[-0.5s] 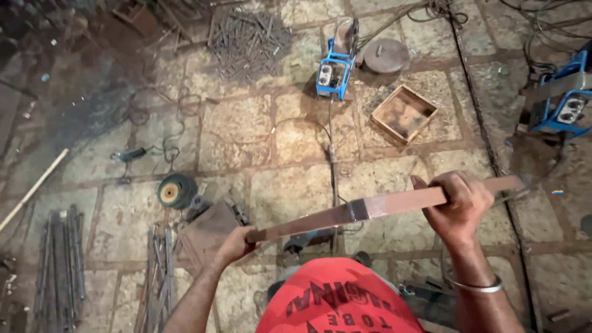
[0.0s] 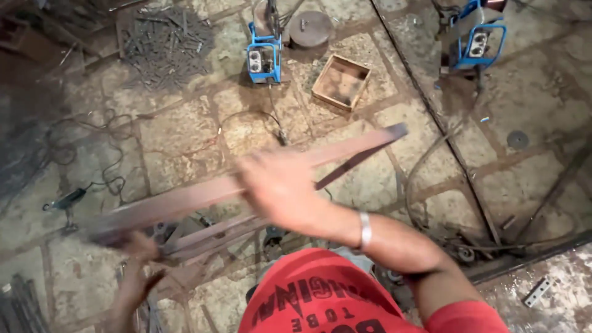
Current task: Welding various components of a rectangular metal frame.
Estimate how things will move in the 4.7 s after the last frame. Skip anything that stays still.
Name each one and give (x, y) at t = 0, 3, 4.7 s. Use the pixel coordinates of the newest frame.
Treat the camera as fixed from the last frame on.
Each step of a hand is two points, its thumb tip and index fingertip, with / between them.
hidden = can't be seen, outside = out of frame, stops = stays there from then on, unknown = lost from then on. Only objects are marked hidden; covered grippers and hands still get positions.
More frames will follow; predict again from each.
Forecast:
rusty rectangular metal frame: (250, 196) outside outside
left hand: (156, 266)/(149, 252) outside unknown
right hand: (246, 183)/(244, 172) outside outside

